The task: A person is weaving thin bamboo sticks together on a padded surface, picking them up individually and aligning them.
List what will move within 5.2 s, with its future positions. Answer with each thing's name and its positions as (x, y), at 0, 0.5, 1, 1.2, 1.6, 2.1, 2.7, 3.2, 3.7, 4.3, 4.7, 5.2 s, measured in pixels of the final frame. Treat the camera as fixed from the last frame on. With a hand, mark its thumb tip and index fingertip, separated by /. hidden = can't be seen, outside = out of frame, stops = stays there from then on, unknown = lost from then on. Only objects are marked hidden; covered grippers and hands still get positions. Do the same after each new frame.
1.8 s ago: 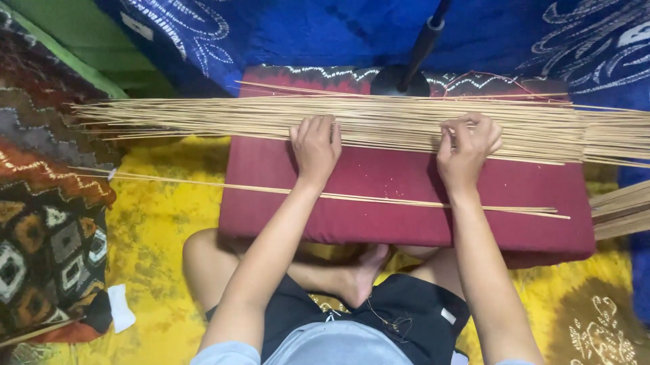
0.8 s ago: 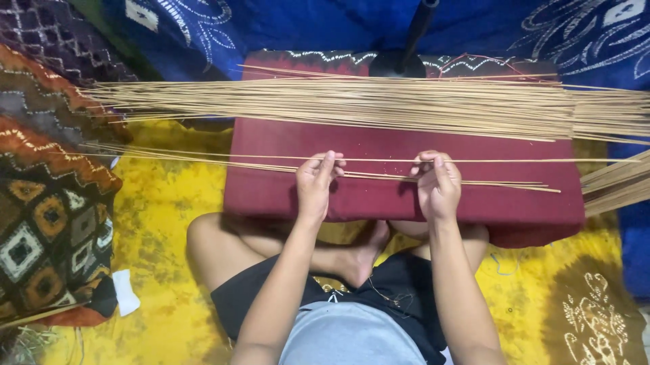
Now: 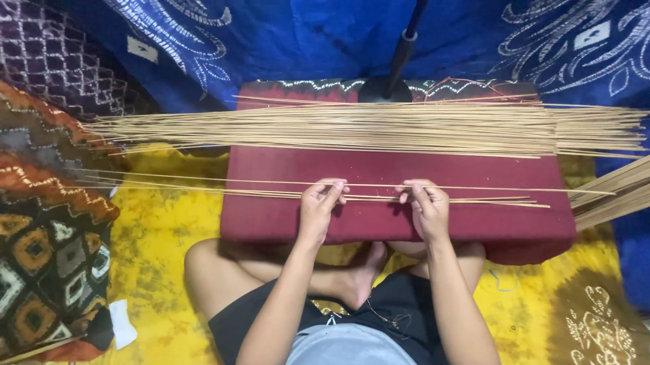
thin bamboo stick: (350, 185) (356, 186) (354, 185) (356, 183) (322, 184) (350, 195) (343, 192) (311, 195) (300, 195) (287, 196) (286, 199) (311, 201)
left hand: (341, 182)/(346, 181) (346, 195)/(353, 199) outside outside/(457, 356) (350, 208)/(348, 218) (348, 191)/(356, 196) (349, 189)/(353, 190) (351, 192)/(354, 190) (354, 196)/(358, 195) (353, 196)/(357, 196) (349, 192)/(354, 193) (349, 193)/(355, 191)
right hand: (415, 185)/(404, 183) (417, 186)/(406, 184) (416, 186)/(407, 186) (420, 184)/(411, 183) (420, 186)/(408, 185) (405, 192)/(394, 192) (404, 190)/(395, 191) (405, 191)/(392, 190) (404, 194)/(392, 194) (405, 194)/(392, 194) (415, 188)/(401, 187) (412, 187)/(399, 187)

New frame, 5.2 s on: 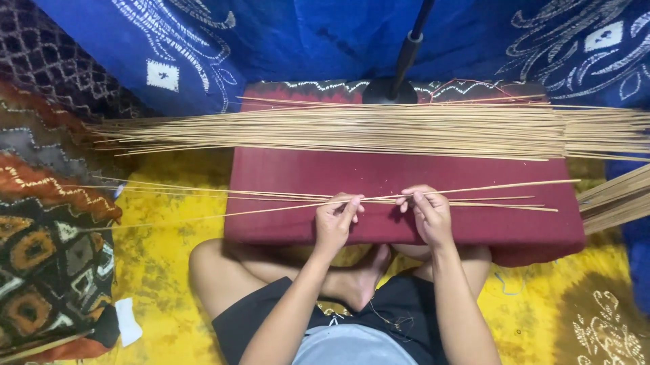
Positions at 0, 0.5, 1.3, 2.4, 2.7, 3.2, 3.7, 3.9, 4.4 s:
thin bamboo stick: (317, 205) (328, 202) (353, 195) (358, 197) (358, 197) (352, 198) (359, 198) (356, 205) (362, 205)
left hand: (356, 198)/(362, 196) (356, 199)/(363, 197) (338, 189)/(352, 191) (353, 195)/(360, 194) stops

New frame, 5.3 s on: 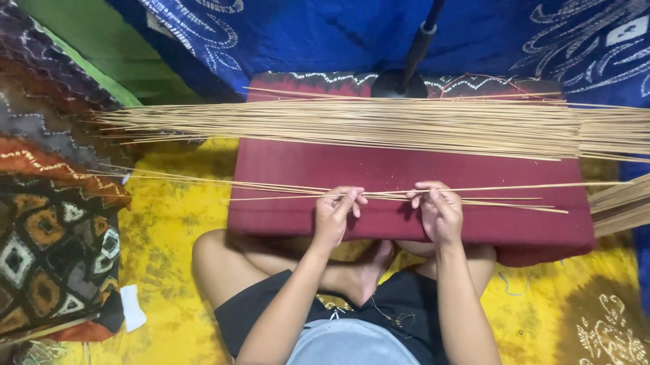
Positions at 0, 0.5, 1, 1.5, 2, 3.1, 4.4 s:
thin bamboo stick: (374, 193) (361, 194) (348, 195) (336, 197) (325, 198) (309, 195) (284, 196)
right hand: (432, 189)/(418, 187) (423, 193)/(409, 191) (426, 191)/(412, 192) (435, 188)/(419, 191) (432, 188)/(416, 192) (431, 191)/(413, 195) (419, 196)/(403, 196)

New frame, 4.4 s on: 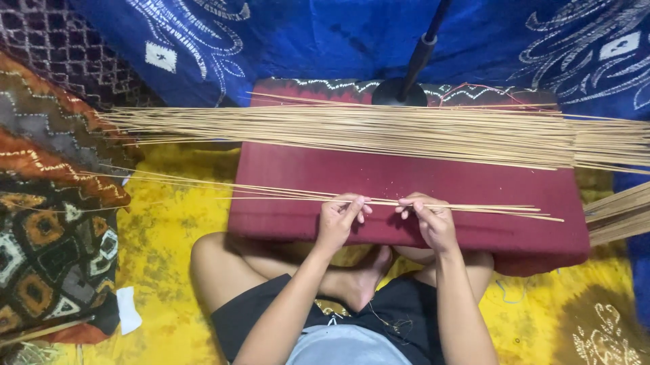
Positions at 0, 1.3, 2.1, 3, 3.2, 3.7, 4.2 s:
thin bamboo stick: (286, 199) (294, 204) (316, 200) (347, 198) (350, 200) (351, 200) (340, 199)
left hand: (364, 198)/(370, 197) (358, 195)/(368, 197) (352, 191)/(365, 195) stops
right hand: (419, 201)/(403, 201) (429, 194)/(415, 196) (445, 192)/(431, 195) (443, 194)/(430, 195) (437, 194)/(423, 199) (436, 197)/(421, 199) (442, 192)/(431, 197)

